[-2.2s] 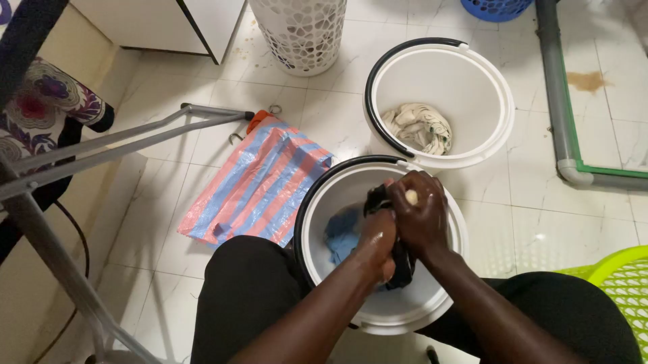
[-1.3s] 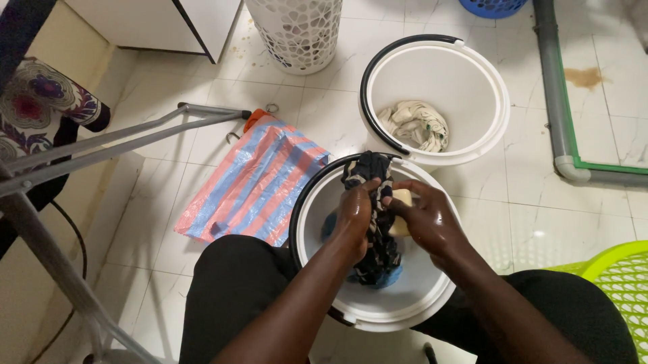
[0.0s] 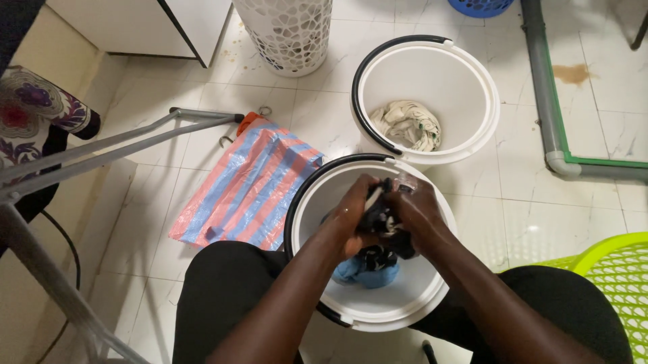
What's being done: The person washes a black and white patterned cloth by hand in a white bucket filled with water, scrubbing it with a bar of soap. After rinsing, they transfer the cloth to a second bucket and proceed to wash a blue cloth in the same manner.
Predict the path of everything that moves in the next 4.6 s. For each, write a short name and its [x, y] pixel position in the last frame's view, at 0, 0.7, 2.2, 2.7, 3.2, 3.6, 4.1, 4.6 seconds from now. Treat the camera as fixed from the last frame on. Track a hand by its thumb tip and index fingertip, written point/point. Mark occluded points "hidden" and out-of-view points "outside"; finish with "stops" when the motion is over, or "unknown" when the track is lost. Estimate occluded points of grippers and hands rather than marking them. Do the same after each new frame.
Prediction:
black and white patterned cloth: [383, 224] [404, 229] [369, 211] [376, 242] [368, 239] [368, 209] [369, 194] [393, 207]
left hand: [384, 177]/[388, 194] [410, 195]/[411, 210] [362, 199]/[364, 203] [354, 225]/[351, 233] [363, 217]/[358, 221] [378, 217]/[357, 221] [365, 201]/[356, 192] [378, 227]/[372, 218]
right hand: [384, 196]/[383, 188] [393, 198]/[400, 185] [389, 215]/[386, 206] [383, 254]/[389, 250] [385, 254]/[386, 250] [376, 237]/[388, 226] [370, 253]/[376, 233] [392, 183]/[392, 188]

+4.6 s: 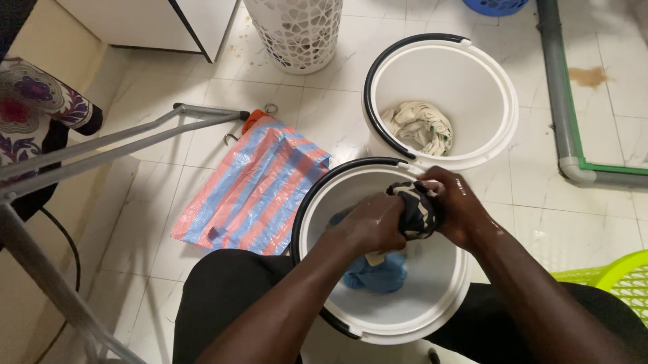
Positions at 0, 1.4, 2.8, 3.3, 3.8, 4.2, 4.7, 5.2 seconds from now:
black and white patterned cloth: [415, 210] [390, 221] [374, 260] [395, 238] [363, 227] [382, 252] [385, 256] [383, 244]
left hand: [399, 232]/[391, 222] [374, 164]/[381, 161] [385, 213]/[376, 224] [395, 229]/[387, 221] [361, 214]/[362, 220] [377, 240]/[374, 246] [367, 202]/[375, 219] [380, 254]/[372, 237]
right hand: [416, 185]/[413, 189] [378, 212]/[372, 168] [375, 226]/[372, 226] [390, 201]/[389, 210] [352, 224]/[363, 231] [376, 208]/[385, 224] [352, 230]/[362, 241] [388, 214]/[395, 237]

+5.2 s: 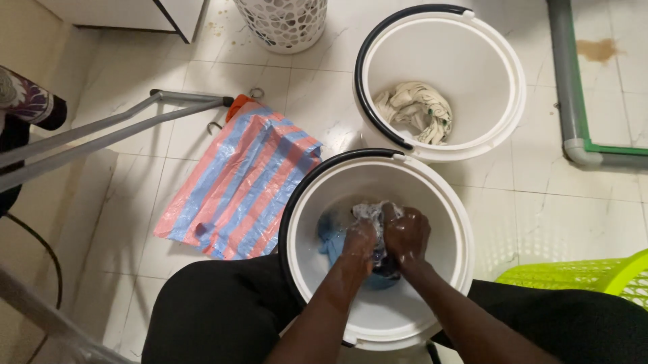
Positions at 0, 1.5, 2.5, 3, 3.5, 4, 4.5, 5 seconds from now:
black and white patterned cloth: [378, 235] [368, 210] [385, 231] [378, 221] [370, 228] [372, 256] [372, 227] [359, 241]
left hand: [375, 242]/[367, 225] [364, 191]/[369, 200] [379, 213]/[372, 215] [369, 179]/[372, 197] [383, 223]/[384, 213] [375, 225]/[368, 234] [363, 230]/[358, 237] [354, 239]/[325, 235]
right hand: [383, 206]/[391, 230] [368, 214]/[368, 212] [376, 221]/[386, 208] [366, 219]/[362, 201] [365, 213]/[375, 222] [348, 230]/[363, 245] [373, 200]/[378, 218] [366, 237]/[366, 231]

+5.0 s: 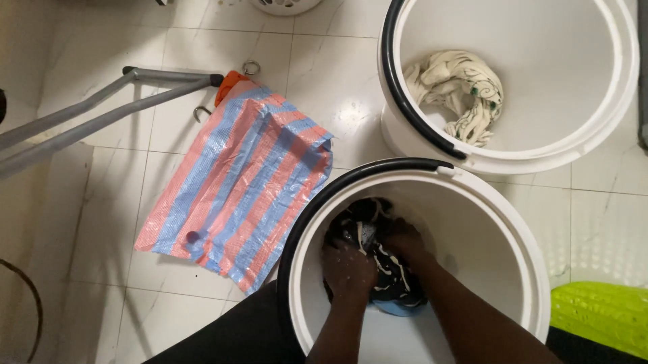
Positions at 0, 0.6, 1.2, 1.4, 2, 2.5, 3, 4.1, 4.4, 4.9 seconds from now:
black and white patterned cloth: [377, 251] [375, 258] [402, 241] [410, 259] [402, 282] [414, 335] [418, 314] [425, 315] outside [463, 335]
cream bar of soap: hidden hidden hidden hidden [405, 246] [469, 317] [464, 258] [481, 347] [424, 348] [422, 332]
left hand: [371, 252]/[337, 245] [357, 240]/[358, 248] [377, 211]/[378, 216] [378, 207]/[369, 219] [414, 248]/[384, 240] [418, 335]/[401, 318] [406, 285]/[400, 307] [398, 268]/[402, 257] [394, 289]/[386, 285] [500, 340]/[489, 328]
right hand: [385, 244]/[385, 235] [378, 224]/[384, 213] [396, 246]/[412, 238] [385, 254]/[389, 252] [401, 269]/[414, 255] [448, 326]/[443, 294] [422, 237]/[430, 253] [411, 272]/[424, 280] [382, 347]/[407, 361] [463, 298]/[436, 249]

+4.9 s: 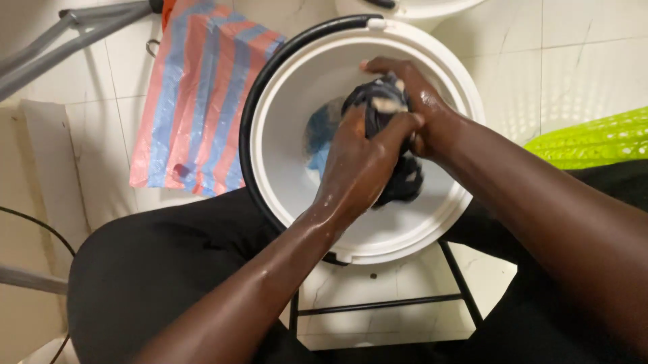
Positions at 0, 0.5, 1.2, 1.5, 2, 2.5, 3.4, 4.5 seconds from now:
black and white patterned cloth: [390, 136] [351, 186] [334, 104] [339, 108] [338, 104] [336, 105] [344, 99] [378, 119]
cream bar of soap: [353, 128] [354, 128] [380, 125] [389, 124] [380, 118] [396, 140] [354, 192] [354, 192]
left hand: [403, 111]/[407, 121] [327, 85]/[343, 103] [348, 54]/[331, 77] [339, 72]/[317, 85] [331, 74]/[319, 86] [331, 74]/[319, 85] [340, 76]/[343, 90] [356, 65]/[360, 95]
right hand: [388, 107]/[368, 79] [313, 122]/[323, 129] [362, 84]/[366, 110] [356, 121]/[371, 108] [358, 139]/[350, 134] [346, 116]/[353, 144] [369, 58]/[364, 48] [368, 71]/[362, 63]

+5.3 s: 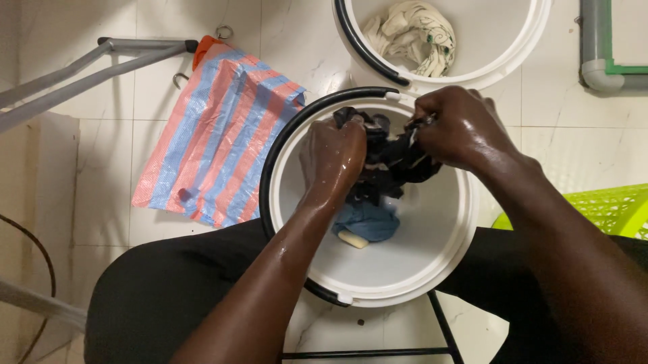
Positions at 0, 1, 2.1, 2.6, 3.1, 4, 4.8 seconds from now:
black and white patterned cloth: [390, 157] [369, 186] [362, 191] [367, 193] [365, 199] [370, 174] [363, 152]
left hand: [353, 125]/[357, 141] [364, 170]/[360, 166] [375, 170]/[366, 174] [374, 182]/[379, 201] [350, 171]/[355, 173] [346, 155]/[354, 172] [388, 193]/[394, 186]
right hand: [419, 128]/[411, 135] [365, 177]/[374, 184] [338, 200]/[347, 230] [381, 172]/[383, 165] [359, 170]/[372, 183] [337, 166]/[348, 188] [367, 146]/[362, 148]

